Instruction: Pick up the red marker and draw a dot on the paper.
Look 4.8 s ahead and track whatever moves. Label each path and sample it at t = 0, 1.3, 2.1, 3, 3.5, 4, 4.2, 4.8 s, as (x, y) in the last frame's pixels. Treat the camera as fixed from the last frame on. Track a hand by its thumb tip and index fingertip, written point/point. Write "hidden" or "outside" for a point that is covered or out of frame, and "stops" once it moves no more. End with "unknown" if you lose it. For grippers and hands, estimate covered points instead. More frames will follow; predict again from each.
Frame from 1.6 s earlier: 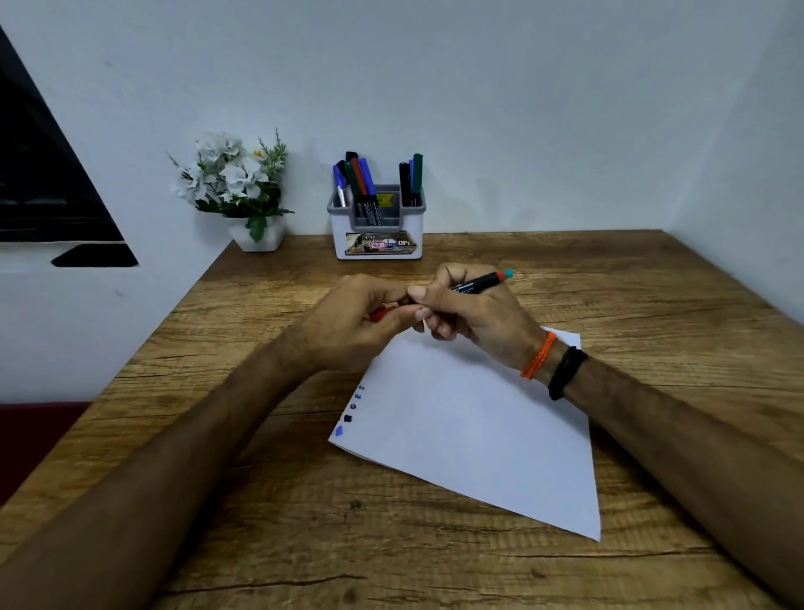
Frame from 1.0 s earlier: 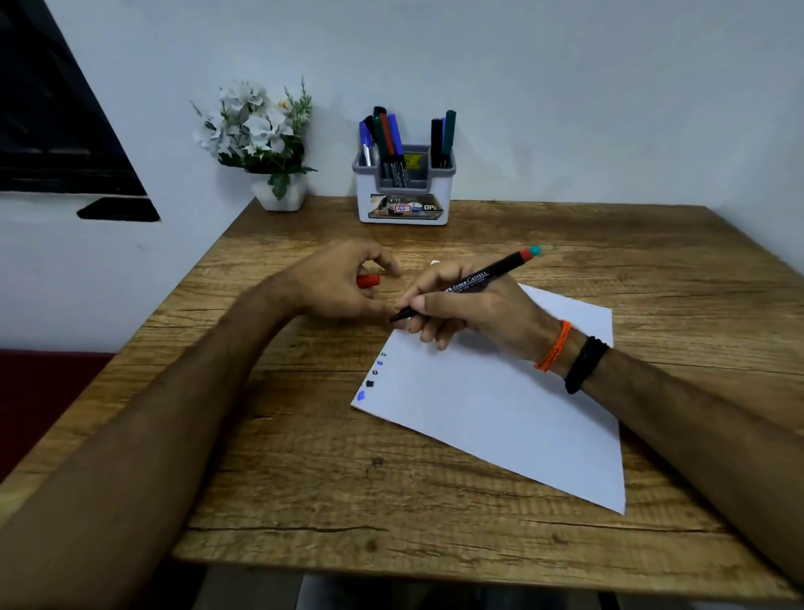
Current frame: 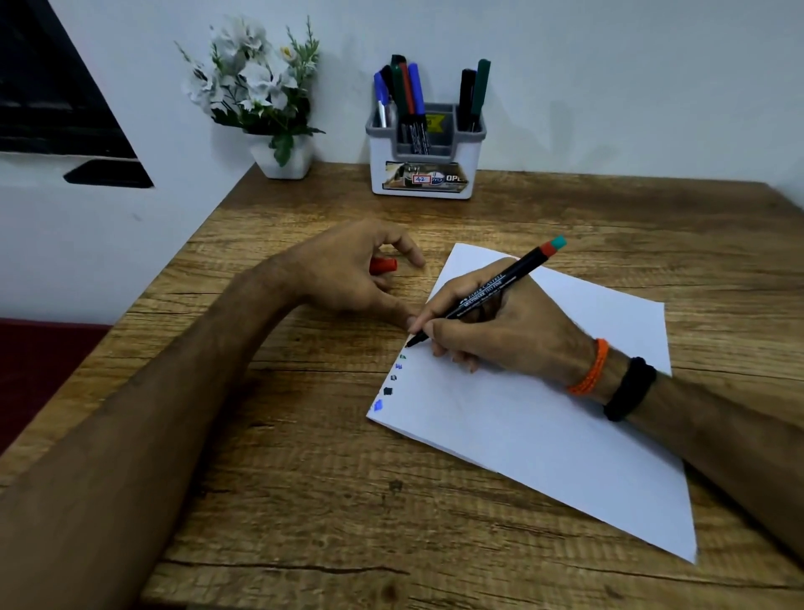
red marker with black barrel: (489, 289) (484, 290) (485, 288) (483, 289) (483, 289) (503, 269) (529, 240) (552, 219)
red marker cap: (383, 265) (382, 266) (382, 265) (381, 266) (382, 266) (382, 266) (384, 263) (417, 228)
left hand: (419, 317)/(427, 266) (418, 318)/(426, 266) (426, 319)/(431, 267) (417, 317)/(426, 264) (422, 320)/(428, 266) (424, 322)/(429, 266) (430, 311)/(428, 263) (428, 235)/(442, 228)
right hand: (429, 324)/(417, 326) (427, 325)/(416, 329) (427, 324)/(416, 328) (424, 325)/(414, 329) (425, 324)/(415, 328) (434, 302)/(425, 309) (457, 257)/(451, 254) (536, 210)/(477, 213)

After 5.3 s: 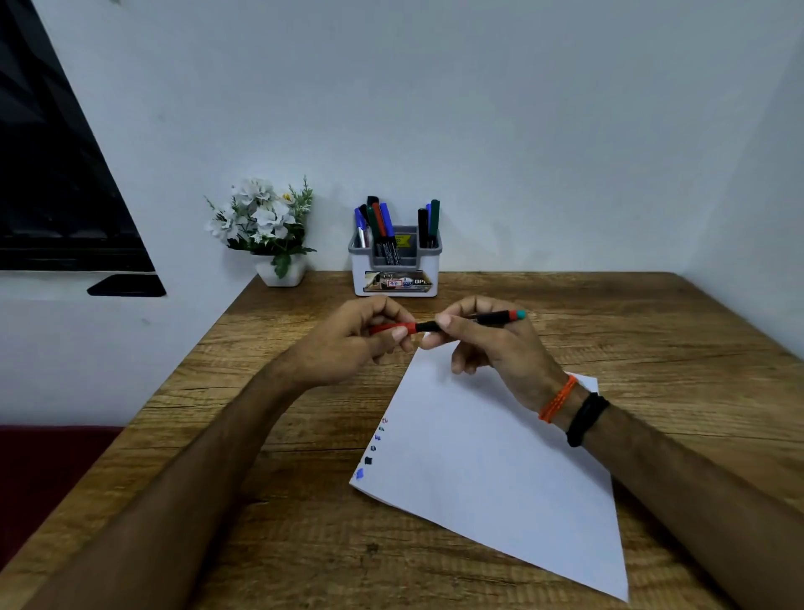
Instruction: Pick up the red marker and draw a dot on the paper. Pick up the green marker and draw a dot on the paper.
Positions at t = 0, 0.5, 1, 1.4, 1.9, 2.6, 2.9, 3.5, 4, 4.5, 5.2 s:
red marker with black barrel: (461, 322) (438, 326) (446, 334) (424, 323) (419, 316) (436, 187) (434, 200) (422, 235) stops
red marker cap: (393, 328) (383, 320) (397, 328) (383, 295) (407, 268) (441, 149) (439, 168) (419, 220) stops
green marker with black barrel: (378, 236) (378, 236) (378, 236) (378, 236) (378, 236) (378, 236) (378, 236) (378, 236) (374, 220) (377, 193) (453, 348)
green marker cap: (373, 221) (373, 221) (373, 221) (373, 221) (373, 221) (373, 221) (373, 221) (373, 221) (372, 212) (385, 153) (407, 310)
left hand: (402, 332)/(413, 326) (399, 315)/(406, 324) (411, 322)/(413, 332) (400, 305)/(383, 281) (416, 283)/(380, 246) (400, 333)/(380, 313) (400, 332)/(380, 314) (402, 332)/(381, 314) (401, 332)/(379, 314) (401, 332)/(380, 312) (396, 282)/(414, 303)
right hand: (440, 316)/(441, 323) (440, 316)/(442, 331) (440, 326)/(460, 341) (424, 330)/(433, 326) (409, 333)/(404, 236) (420, 200)/(448, 122) (423, 209)/(445, 144) (417, 212)/(420, 184) (362, 221)/(377, 205) (373, 151)/(386, 157) (413, 318)/(428, 303)

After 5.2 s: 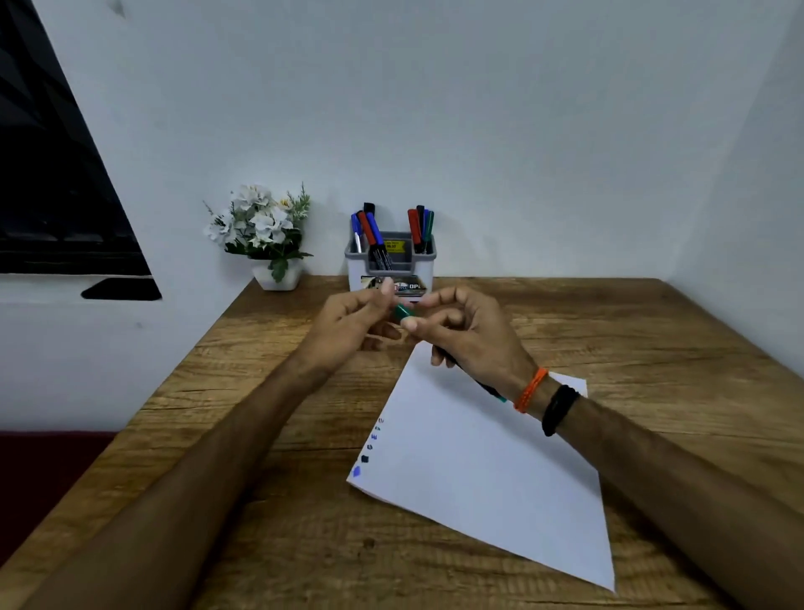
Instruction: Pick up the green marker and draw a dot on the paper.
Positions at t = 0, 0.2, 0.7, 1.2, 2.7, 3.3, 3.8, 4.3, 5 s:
green marker with black barrel: (447, 351) (444, 360) (432, 318) (445, 332) (442, 367) stops
green marker cap: (402, 313) (405, 334) (386, 329) (392, 344) (358, 352) stops
left hand: (392, 287)/(410, 306) (409, 319)/(408, 318) (390, 304)/(396, 326) (417, 356)/(416, 358) (388, 386)/(393, 344) (398, 367)/(392, 347) (400, 371)/(393, 348) stops
right hand: (408, 321)/(423, 307) (399, 353)/(420, 314) (428, 305)/(428, 316) (414, 334)/(418, 339) (402, 386)/(385, 390) (406, 391)/(388, 398) stops

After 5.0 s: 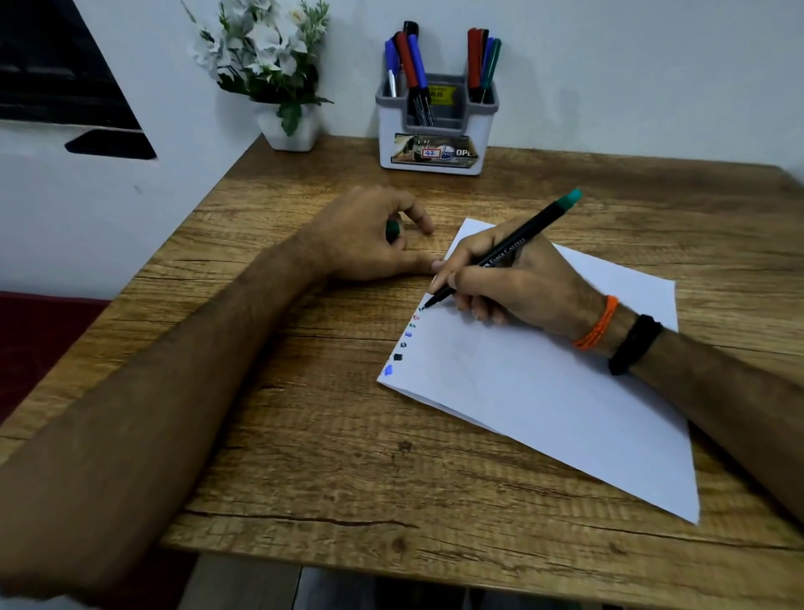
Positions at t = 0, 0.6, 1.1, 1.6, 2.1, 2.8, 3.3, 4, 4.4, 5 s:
green marker with black barrel: (504, 249) (524, 230) (553, 192) (542, 186) (497, 193) (502, 212) (494, 197) (478, 186) (507, 102) (508, 4)
green marker cap: (393, 229) (393, 229) (401, 196) (421, 190) (418, 188) (451, 198) (425, 175) (472, 114) (515, 31) outside
left hand: (447, 257)/(436, 228) (439, 258)/(434, 229) (415, 209)/(427, 187) (440, 196)/(459, 186) (445, 184)/(450, 188) (465, 174)/(446, 208) (457, 169)/(451, 174) (486, 149)/(440, 100) (446, 217)/(419, 187) (439, 217)/(416, 193)
right hand: (452, 276)/(435, 286) (464, 253)/(440, 258) (510, 180)/(483, 190) (521, 177)/(491, 178) (506, 183)/(484, 183) (482, 208)/(503, 227) (485, 197)/(491, 213) (463, 212)/(490, 55) (485, 132)/outside (492, 32)/outside

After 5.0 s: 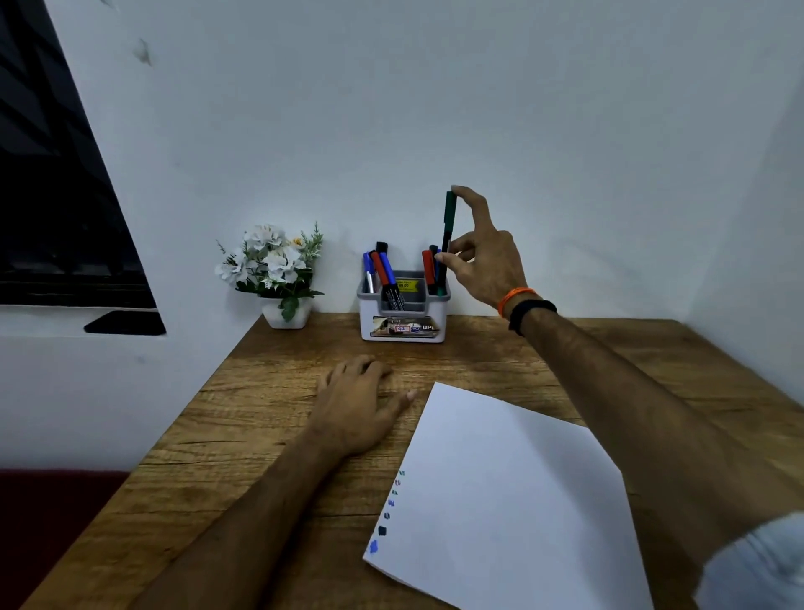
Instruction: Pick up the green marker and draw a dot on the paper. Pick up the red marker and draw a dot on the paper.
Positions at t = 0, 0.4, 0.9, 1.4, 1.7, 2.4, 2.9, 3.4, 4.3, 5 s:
green marker with black barrel: (445, 247) (434, 279) hidden hidden hidden hidden hidden (430, 282) stops
green marker cap: (450, 210) (434, 262) stops
red marker with black barrel: (386, 282) (386, 282) (386, 282) (386, 282) (386, 282) (383, 287) (393, 252) (455, 382) (458, 385) (462, 391)
red marker cap: (379, 267) (379, 267) (379, 267) (379, 267) (379, 267) (376, 269) (399, 215) (411, 348) hidden (409, 401)
left hand: (411, 387)/(391, 364) (412, 387)/(392, 364) (413, 387)/(393, 364) (411, 386)/(390, 363) (411, 386)/(390, 363) (411, 386)/(390, 363) (411, 387)/(390, 363) (402, 338)/(418, 340) (439, 404)/(438, 401) (449, 404)/(447, 413)
right hand: (438, 256)/(460, 187) (443, 289)/(440, 251) (422, 264)/(424, 242) (373, 268)/(387, 250) (374, 265)/(379, 249) (379, 274)/(389, 254) (391, 225)/(396, 223) (428, 352)/(430, 354) (445, 389)/(446, 390) (439, 391)/(458, 405)

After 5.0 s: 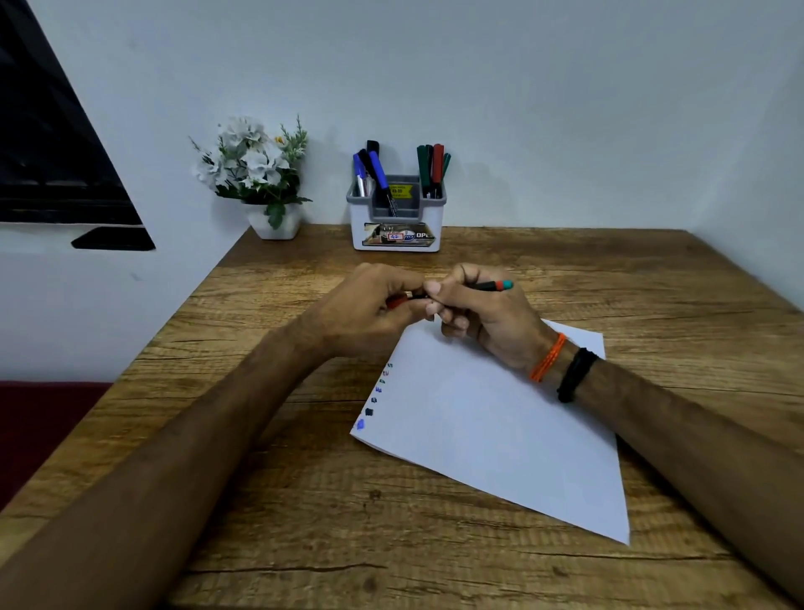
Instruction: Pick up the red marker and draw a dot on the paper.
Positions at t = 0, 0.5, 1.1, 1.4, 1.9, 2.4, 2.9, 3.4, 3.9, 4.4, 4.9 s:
red marker with black barrel: (452, 291) (457, 294) (460, 296) (467, 305) (454, 310) (452, 312) (452, 311) (452, 313) (453, 310) (453, 310) (463, 298)
red marker cap: (398, 301) (397, 305) (366, 299) (367, 308) stops
left hand: (437, 300)/(435, 311) (447, 306)/(455, 310) (411, 323)/(407, 294) (403, 332)/(404, 304) (402, 340)/(404, 305) (402, 344)/(405, 307) (401, 343)/(406, 308) (400, 342)/(405, 307) (400, 343)/(405, 306) (402, 346)/(405, 307) (405, 349)/(405, 309)
right hand: (427, 286)/(446, 300) (428, 290)/(451, 300) (445, 290)/(418, 295) (423, 321)/(405, 325) (413, 340)/(400, 343) (410, 341)/(400, 345) (411, 343)/(399, 346) (409, 344)/(399, 347) (410, 341)/(401, 346) (410, 341)/(401, 345) (414, 324)/(404, 326)

